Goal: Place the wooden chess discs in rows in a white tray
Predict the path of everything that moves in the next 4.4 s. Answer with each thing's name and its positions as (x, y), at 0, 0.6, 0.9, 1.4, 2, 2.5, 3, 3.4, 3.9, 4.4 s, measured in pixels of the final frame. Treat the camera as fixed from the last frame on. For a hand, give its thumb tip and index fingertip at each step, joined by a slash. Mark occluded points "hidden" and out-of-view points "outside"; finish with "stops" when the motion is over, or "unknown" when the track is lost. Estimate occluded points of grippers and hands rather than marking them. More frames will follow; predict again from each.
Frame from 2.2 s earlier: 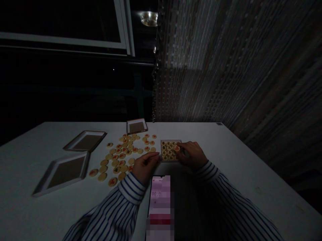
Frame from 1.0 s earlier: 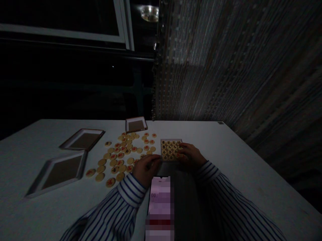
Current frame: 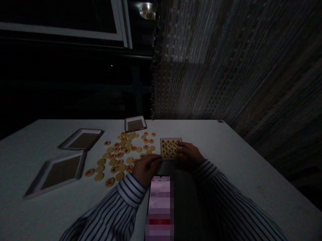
left hand: (159, 161)/(161, 158) (159, 161)/(162, 158) (159, 161)/(161, 158) (159, 161)/(162, 158) (159, 161)/(162, 159) (160, 162)/(162, 159) (160, 162)/(162, 159) (160, 162)/(162, 160) (159, 162)/(162, 160) (147, 152)/(148, 148)
right hand: (177, 156)/(177, 152) (178, 156)/(176, 153) (178, 157)/(176, 153) (177, 156)/(176, 153) (183, 156)/(182, 152) (184, 156)/(182, 153) (182, 157)/(179, 150) (179, 158)/(177, 152) (179, 157)/(177, 151) (185, 147)/(182, 145)

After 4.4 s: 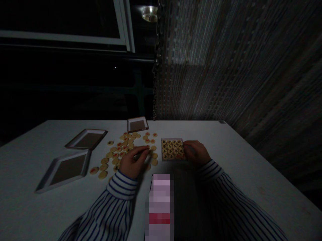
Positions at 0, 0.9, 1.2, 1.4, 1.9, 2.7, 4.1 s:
wooden chess disc with red character: (148, 167) (148, 167) (148, 167) (148, 167) (148, 167) (128, 168) (126, 162)
left hand: (148, 151)/(149, 148) (118, 154)/(119, 154) (123, 157)/(124, 157) (128, 163)/(128, 159) (132, 169)/(131, 163) (132, 170)/(130, 163) (129, 165)/(131, 158)
right hand: (186, 148)/(183, 145) (181, 146)/(178, 145) (167, 146)/(164, 145) (153, 151)/(151, 151) (145, 164)/(144, 162) (145, 166)/(144, 164) (150, 160)/(148, 157)

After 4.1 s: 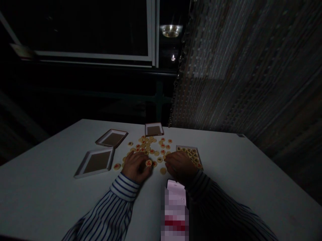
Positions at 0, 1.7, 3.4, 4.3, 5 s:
wooden chess disc with red character: (148, 163) (179, 162) (182, 165) (182, 164) (181, 162)
left hand: (148, 167)/(149, 160) (179, 164)/(180, 160) (180, 164)/(179, 163) (180, 163)/(179, 162) (178, 161)/(179, 161)
right hand: (167, 164)/(165, 161) (187, 161)/(186, 164) (182, 165)/(181, 167) stops

